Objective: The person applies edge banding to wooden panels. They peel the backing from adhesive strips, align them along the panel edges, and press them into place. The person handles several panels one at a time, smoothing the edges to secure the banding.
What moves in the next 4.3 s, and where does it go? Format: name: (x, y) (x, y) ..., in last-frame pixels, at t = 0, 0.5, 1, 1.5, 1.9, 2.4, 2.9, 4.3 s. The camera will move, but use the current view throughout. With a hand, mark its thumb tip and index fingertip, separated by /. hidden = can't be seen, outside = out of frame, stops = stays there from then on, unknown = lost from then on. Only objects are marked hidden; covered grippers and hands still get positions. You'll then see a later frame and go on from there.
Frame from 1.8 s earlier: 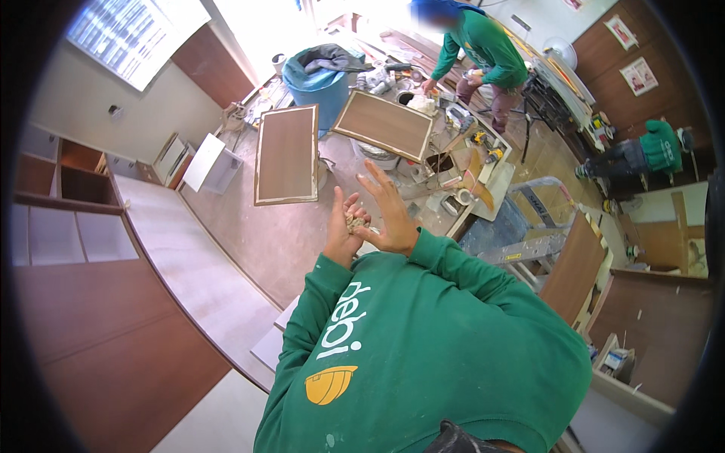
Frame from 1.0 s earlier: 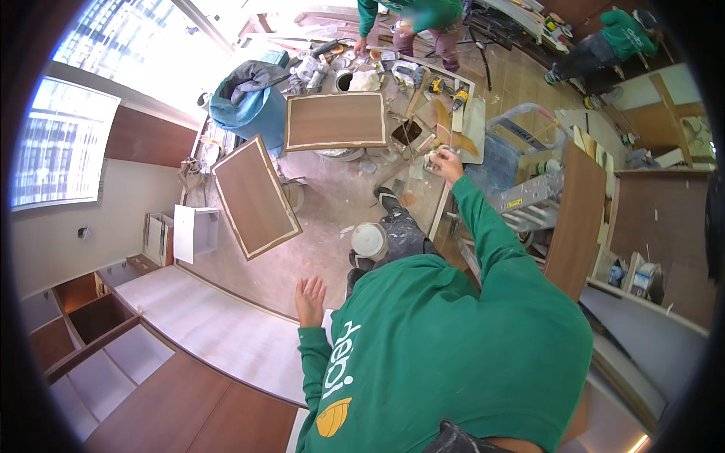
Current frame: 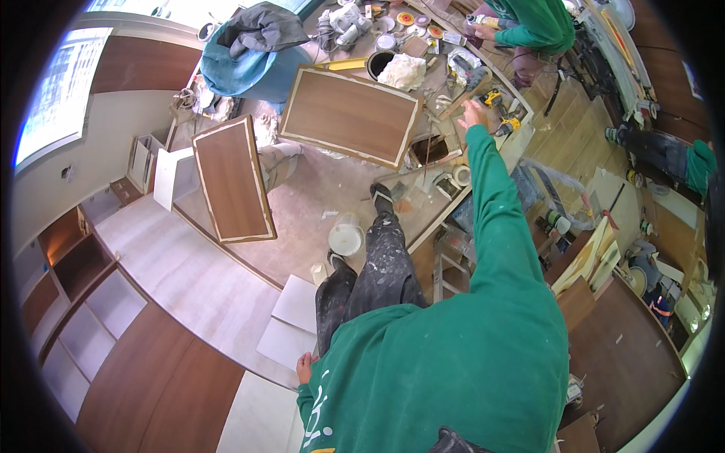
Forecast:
left hand: (306, 351)/(308, 352) (316, 336)/(320, 336) (308, 314)/(320, 309) (222, 315)/(234, 300) (271, 305)/(277, 305) (264, 318)/(272, 318) (191, 279)/(196, 279) (233, 186)/(249, 179)
right hand: (463, 104)/(470, 99) (472, 194)/(463, 205) (423, 260)/(424, 269) (358, 243)/(357, 249) (292, 188)/(298, 175) (280, 214)/(287, 205) (283, 255)/(291, 251) (233, 238)/(235, 239)

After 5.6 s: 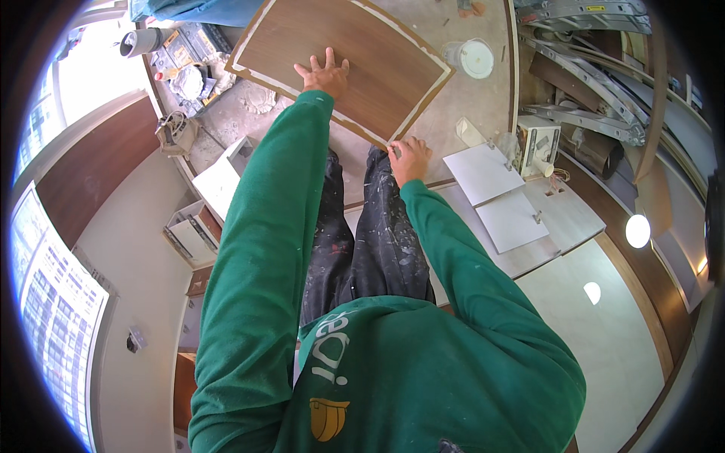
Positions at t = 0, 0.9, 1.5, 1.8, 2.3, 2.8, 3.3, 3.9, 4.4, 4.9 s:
long masking tape strip: (297, 94) (297, 94) (297, 94) (297, 94) (297, 94) (297, 94) (297, 94) (300, 93) (281, 94) (271, 68)
right hand: (390, 148)/(394, 147) (387, 147)/(391, 146) (389, 147)/(392, 147) (389, 149)/(391, 147) (393, 148)/(397, 145) (386, 150)/(392, 146) (381, 148)/(388, 146) (350, 114)/(347, 118) (302, 80)/(302, 85) (305, 70)/(293, 73)

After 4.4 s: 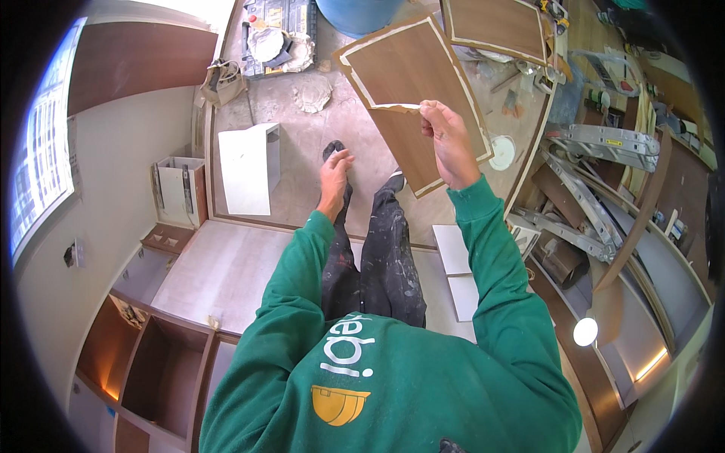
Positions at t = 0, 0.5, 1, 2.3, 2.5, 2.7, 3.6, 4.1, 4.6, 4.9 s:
long masking tape strip: (372, 104) (400, 81) (422, 105) (430, 179) (345, 196) (306, 210) (377, 154) (374, 137) stops
left hand: (346, 159)/(350, 151) (349, 95)/(372, 91) (347, 77)/(368, 75) (455, 211)/(454, 207) (360, 201)/(361, 194) (304, 215)/(306, 209) (383, 157)/(366, 162) (383, 140)/(368, 147) stops
right hand: (424, 107)/(418, 109) (469, 108)/(451, 102) (498, 172)/(488, 165) (502, 234)/(508, 226) (486, 215)/(490, 207) (460, 202)/(462, 194) (417, 192)/(415, 191) stops

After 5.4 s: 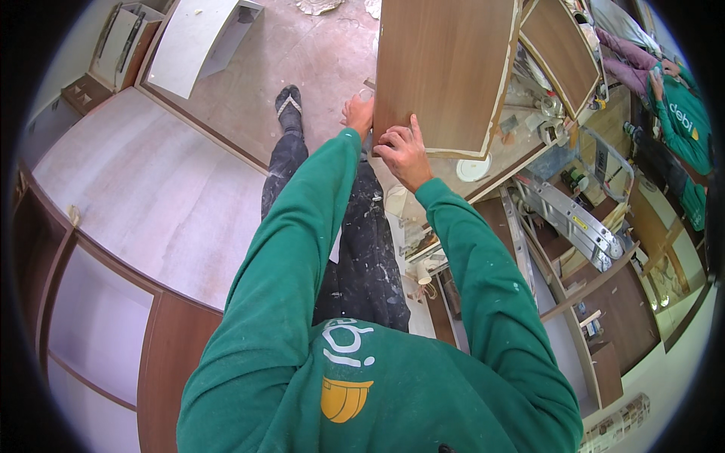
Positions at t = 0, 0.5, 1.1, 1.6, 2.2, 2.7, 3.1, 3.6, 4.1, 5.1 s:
long masking tape strip: (368, 86) (370, 85) (370, 87) (368, 87) (371, 87) (371, 88) (373, 87) (372, 87) (369, 84) (354, 96)
left hand: (377, 92)/(358, 95) (375, 95)/(363, 99) (378, 92)/(362, 99) (373, 93)/(364, 103) (377, 90)/(365, 102) (376, 90)/(370, 102) (379, 90)/(368, 103) (377, 92)/(365, 102) (381, 84)/(362, 96) (368, 95)/(348, 107)

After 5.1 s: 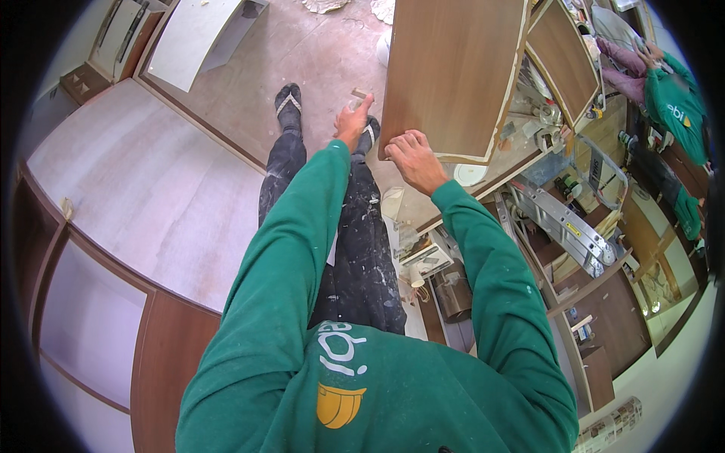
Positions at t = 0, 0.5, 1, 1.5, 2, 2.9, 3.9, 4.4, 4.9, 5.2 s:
long masking tape strip: (357, 97) (339, 103) (302, 104) (257, 115) (255, 110) (513, 173) (487, 133) (481, 101) outside (182, 56)
short masking tape strip: (441, 155) (426, 155) (437, 156) (455, 162) (510, 196) (522, 208) (510, 164) (534, 109) (546, 56) (386, 16)
left hand: (371, 97)/(349, 108) (352, 102)/(331, 113) (309, 98)/(306, 106) (259, 111)/(253, 113) (256, 118)/(255, 110) (479, 201)/(510, 198) (494, 125)/(488, 123) (486, 90)/(478, 82) outside (126, 78)/(127, 71)
right hand: (397, 157)/(392, 150) (424, 152)/(431, 145) (402, 163)/(408, 164) (458, 194)/(463, 198) (522, 224)/(526, 230) (498, 217)/(503, 221) (453, 167)/(448, 164) (461, 164)/(465, 167) (465, 145)/(463, 150) (498, 130)/(495, 135)

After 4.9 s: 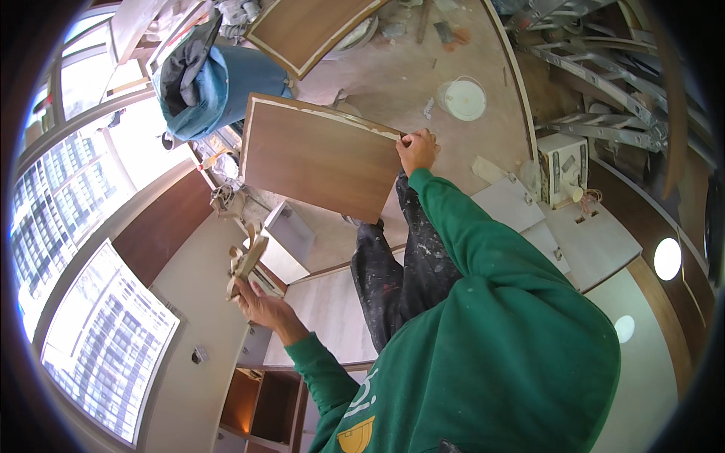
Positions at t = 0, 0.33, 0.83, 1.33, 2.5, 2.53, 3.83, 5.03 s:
long masking tape strip: (246, 265) (261, 311) (250, 299) (226, 257) (206, 224) (209, 218) (165, 200) (193, 302)
short masking tape strip: (250, 234) (258, 282) (265, 279) (237, 241) (215, 233) (217, 229) (155, 160) (190, 274)
long masking tape strip: (328, 114) (309, 112) (264, 116) (228, 142) (204, 178) (202, 177) (175, 221) (191, 291)
left hand: (237, 284)/(238, 278) (255, 326)/(257, 322) (260, 299)/(241, 298) (236, 264)/(213, 258) (219, 239)/(195, 222) (220, 236)/(195, 219) (174, 222)/(161, 210) (194, 308)/(193, 307)
right hand: (398, 141)/(403, 143) (364, 137)/(371, 138) (271, 145)/(280, 141) (235, 143)/(244, 140) (237, 208)/(240, 210) (234, 205)/(237, 206) (182, 226)/(175, 216) (266, 169)/(265, 166)

